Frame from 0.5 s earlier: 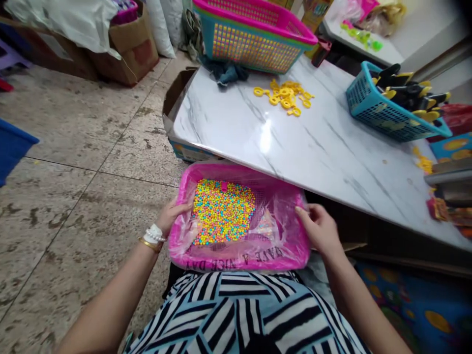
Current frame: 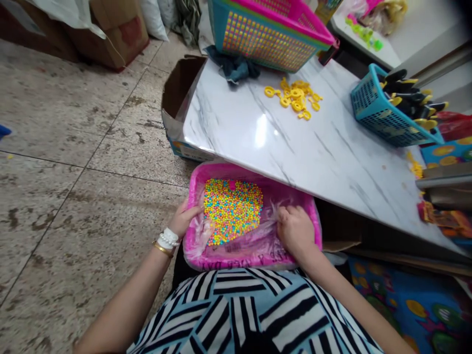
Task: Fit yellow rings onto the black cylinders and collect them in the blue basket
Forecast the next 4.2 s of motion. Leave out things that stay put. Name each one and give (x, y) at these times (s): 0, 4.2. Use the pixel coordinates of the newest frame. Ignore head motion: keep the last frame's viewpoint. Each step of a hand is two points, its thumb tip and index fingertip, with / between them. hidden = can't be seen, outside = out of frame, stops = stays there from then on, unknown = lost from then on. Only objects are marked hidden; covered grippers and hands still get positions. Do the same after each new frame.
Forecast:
pink plastic-lined basket of colorful beads: (251, 218) (291, 211)
left hand: (204, 207)/(204, 196) (375, 241)/(369, 228)
right hand: (277, 219)/(276, 219) (365, 252)/(354, 234)

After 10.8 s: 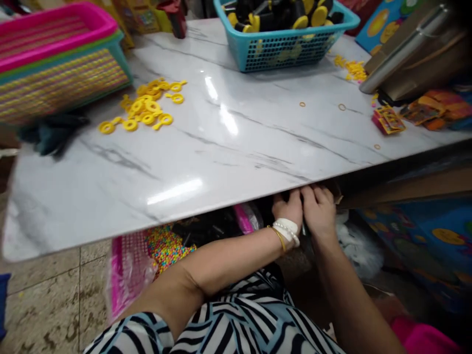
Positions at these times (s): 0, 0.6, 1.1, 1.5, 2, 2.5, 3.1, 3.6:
pink plastic-lined basket of colorful beads: (177, 258) (177, 258) (177, 258) (206, 247) (200, 250) stops
handful of black cylinders: hidden (200, 261) (186, 259) hidden hidden hidden hidden hidden
black cylinder with blue dot: hidden hidden hidden hidden hidden (137, 262) (111, 298) (137, 263)
left hand: (298, 188)/(290, 185) (191, 264)/(189, 241) (167, 287)/(162, 256) (123, 280)/(130, 264) (124, 316)/(131, 291) (121, 310)/(121, 276) (121, 299)/(124, 269) (121, 302)/(126, 271)
right hand: (304, 187)/(302, 183) (201, 271)/(210, 241) (202, 245)/(197, 226) (185, 293)/(184, 273) (187, 304)/(183, 300) (147, 261)/(131, 263) (132, 293)/(117, 283) (150, 258)/(132, 261)

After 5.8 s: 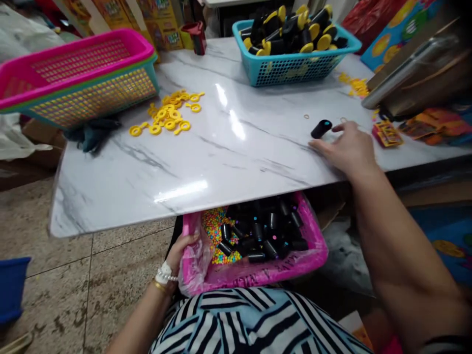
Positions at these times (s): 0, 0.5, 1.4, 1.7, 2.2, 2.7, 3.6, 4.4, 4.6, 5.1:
pink plastic-lined basket of colorful beads: (251, 241) (244, 248) (235, 252) (235, 250) (239, 246) (238, 248) (230, 251) (231, 248) (234, 246) (237, 246)
black cylinder with blue dot: hidden hidden (205, 234) (207, 239) (209, 238) (293, 152) (296, 143) stops
black cylinder with pink dot: hidden hidden hidden hidden hidden hidden (211, 224) (215, 234) (222, 227) (223, 226)
left hand: (199, 239)/(198, 237) (197, 244)/(198, 241) (194, 254)/(200, 232) (195, 250)/(201, 235) (196, 248)/(199, 240) (195, 240)/(201, 231) (192, 253)/(196, 241) (193, 250)/(196, 242) stops
right hand: (311, 145)/(333, 134) (248, 239)/(248, 224) (209, 236)/(200, 231) (210, 243)/(204, 231) (213, 247)/(209, 230) (285, 155)/(296, 153) (217, 220)/(208, 217) (220, 235)/(213, 227) (232, 229)/(220, 223) (235, 226)/(224, 220)

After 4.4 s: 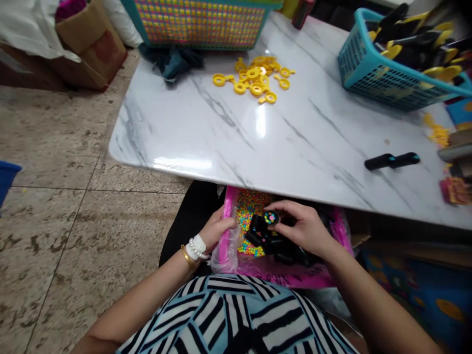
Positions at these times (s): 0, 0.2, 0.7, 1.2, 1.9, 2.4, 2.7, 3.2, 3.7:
black cylinder with pink dot: (271, 217) (282, 213) (281, 212) (293, 217) (315, 218) (385, 172) (392, 172) stops
left hand: (237, 224)/(237, 217) (238, 221)/(237, 217) (237, 223)/(239, 216) (238, 221)/(238, 215) (239, 219)/(238, 215) (241, 214)/(238, 210) (241, 220)/(238, 218) (238, 223)/(239, 216) (237, 223)/(237, 216)
right hand: (274, 220)/(268, 209) (290, 219)/(279, 209) (292, 217)/(285, 207) (302, 224)/(295, 212) (306, 222)/(310, 207) (377, 176)/(385, 185) (358, 187)/(361, 197) (259, 212)/(251, 211) (262, 225)/(255, 213)

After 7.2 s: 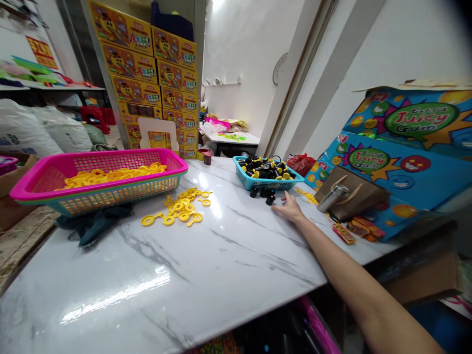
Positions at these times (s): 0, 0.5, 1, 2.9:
right hand: (271, 204)/(278, 195) (262, 199)/(270, 199) (307, 289)/(297, 283) outside

